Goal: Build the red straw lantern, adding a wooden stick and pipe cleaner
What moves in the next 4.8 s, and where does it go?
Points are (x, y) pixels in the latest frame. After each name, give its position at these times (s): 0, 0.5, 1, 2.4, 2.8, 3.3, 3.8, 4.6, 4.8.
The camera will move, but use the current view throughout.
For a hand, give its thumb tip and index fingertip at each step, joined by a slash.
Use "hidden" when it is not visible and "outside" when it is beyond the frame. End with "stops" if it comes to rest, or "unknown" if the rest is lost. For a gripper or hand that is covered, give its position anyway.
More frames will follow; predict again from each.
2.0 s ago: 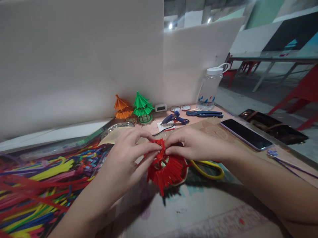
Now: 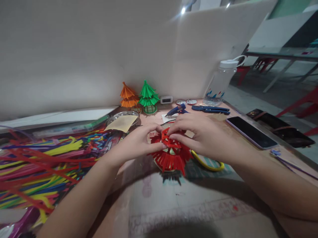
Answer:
red straw lantern: (170, 153) (172, 154) (170, 152) (173, 153) (172, 148) (170, 149) (173, 159) (171, 162) (171, 163)
left hand: (167, 145)/(168, 137) (171, 147)/(172, 139) (165, 133)/(158, 144) (165, 140)/(162, 153) (162, 138)/(155, 151) (163, 131)/(153, 145) (177, 162)/(175, 144) (172, 171)/(166, 160) (175, 173)/(169, 164)
right hand: (170, 135)/(167, 138) (172, 139)/(172, 144) (171, 136)/(171, 140) (178, 134)/(168, 140) (177, 131)/(174, 133) (177, 136)/(172, 139) (185, 143)/(177, 142) (182, 161)/(176, 163) (184, 159)/(177, 161)

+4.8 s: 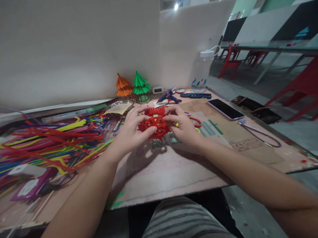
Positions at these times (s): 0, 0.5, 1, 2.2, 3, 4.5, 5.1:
left hand: (156, 127)/(153, 124) (159, 125)/(156, 127) (157, 123)/(157, 122) (148, 107)/(150, 106) (149, 109)/(153, 112) (155, 117)/(156, 110) (153, 121)/(151, 104)
right hand: (165, 122)/(160, 123) (166, 122)/(160, 123) (165, 121)/(160, 122) (159, 118)/(156, 119) (155, 117)/(153, 119) (156, 115)/(154, 117) (162, 109)/(157, 106)

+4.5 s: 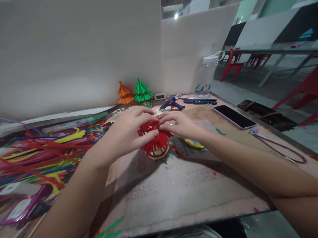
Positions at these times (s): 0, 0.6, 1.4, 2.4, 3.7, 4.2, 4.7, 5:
red straw lantern: (156, 139) (155, 134) (154, 136) (154, 138) (158, 133) stops
left hand: (157, 131)/(158, 122) (155, 133)/(153, 114) (151, 117)/(151, 117) (156, 122)/(155, 114) (157, 120)/(157, 119) (158, 121)/(158, 124) (157, 121)/(155, 122) (156, 120)/(154, 121)
right hand: (158, 126)/(157, 129) (164, 120)/(160, 118) (162, 124)/(156, 128) (158, 127)/(155, 128) (160, 123)/(158, 125) stops

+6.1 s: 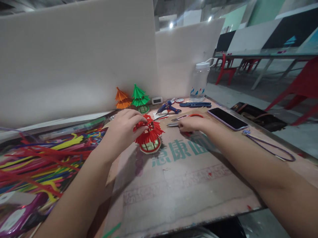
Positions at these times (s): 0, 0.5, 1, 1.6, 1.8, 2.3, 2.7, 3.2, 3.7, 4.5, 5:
red straw lantern: (149, 134) (146, 135) (145, 135) (145, 135) (145, 135) (147, 134) (147, 134) (148, 134) (150, 135) (154, 141) (155, 138)
scissors with red and yellow handles: (183, 123) (184, 119) (189, 118) (197, 117) (197, 117) (197, 117) (197, 117) (197, 117) (197, 117) hidden hidden
short red straw piece: (185, 136) (187, 129) stops
left hand: (147, 126)/(145, 124) (141, 122)/(140, 119) (137, 113)/(137, 109) (124, 133)/(115, 137) (125, 121)/(124, 124) (146, 130)/(141, 110) (147, 131)/(146, 119) (147, 131)/(145, 117) (144, 131)/(147, 115) (153, 142)/(154, 127) (153, 135)/(153, 124)
right hand: (182, 132)/(187, 137) (179, 118)/(178, 118) (156, 108)/(156, 111) (157, 105)/(157, 109) (158, 110)/(154, 111) (154, 121)/(149, 123) (156, 120)/(149, 121) (157, 120)/(152, 123) (155, 115)/(151, 115) unknown

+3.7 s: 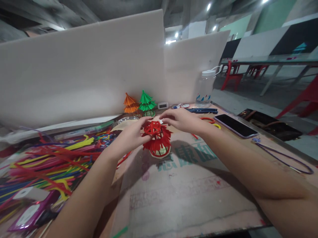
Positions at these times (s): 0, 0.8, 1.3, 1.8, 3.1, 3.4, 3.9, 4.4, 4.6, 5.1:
red straw lantern: (158, 139) (161, 146) (162, 142) (159, 140) (159, 140) (158, 140) (149, 123) (151, 124) stops
scissors with red and yellow handles: (206, 123) hidden hidden hidden (191, 124) (193, 114) (175, 115) (175, 117) (175, 118) (183, 112)
left hand: (152, 136)/(155, 120) (161, 146)/(162, 132) (161, 139)/(160, 129) (154, 136)/(156, 128) (158, 136)/(154, 117) (158, 139)/(159, 123) (149, 126)/(144, 108) (151, 128)/(147, 111) stops

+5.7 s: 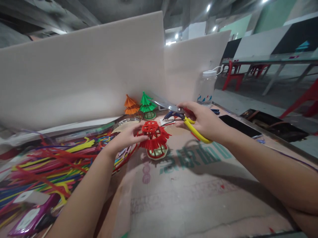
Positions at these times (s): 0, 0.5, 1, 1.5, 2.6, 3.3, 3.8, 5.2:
red straw lantern: (155, 139) (152, 132) (152, 133) (152, 133) (153, 134) (159, 141) (159, 140) (154, 138)
scissors with red and yellow handles: (183, 115) (176, 121) (175, 123) (175, 122) (177, 121) (182, 119) (183, 115) (179, 122)
left hand: (150, 137)/(152, 127) (146, 131)/(144, 120) (146, 131)/(144, 119) (145, 131)/(145, 119) (145, 130)/(144, 119) (153, 138)/(157, 127) (153, 139)/(157, 125) (153, 137)/(152, 125)
right hand: (172, 124)/(174, 110) (169, 134)/(170, 117) (169, 135)/(170, 118) (170, 135)/(170, 116) (170, 136)/(170, 116) (173, 127)/(174, 113) (174, 125)/(176, 110) (173, 130)/(174, 117)

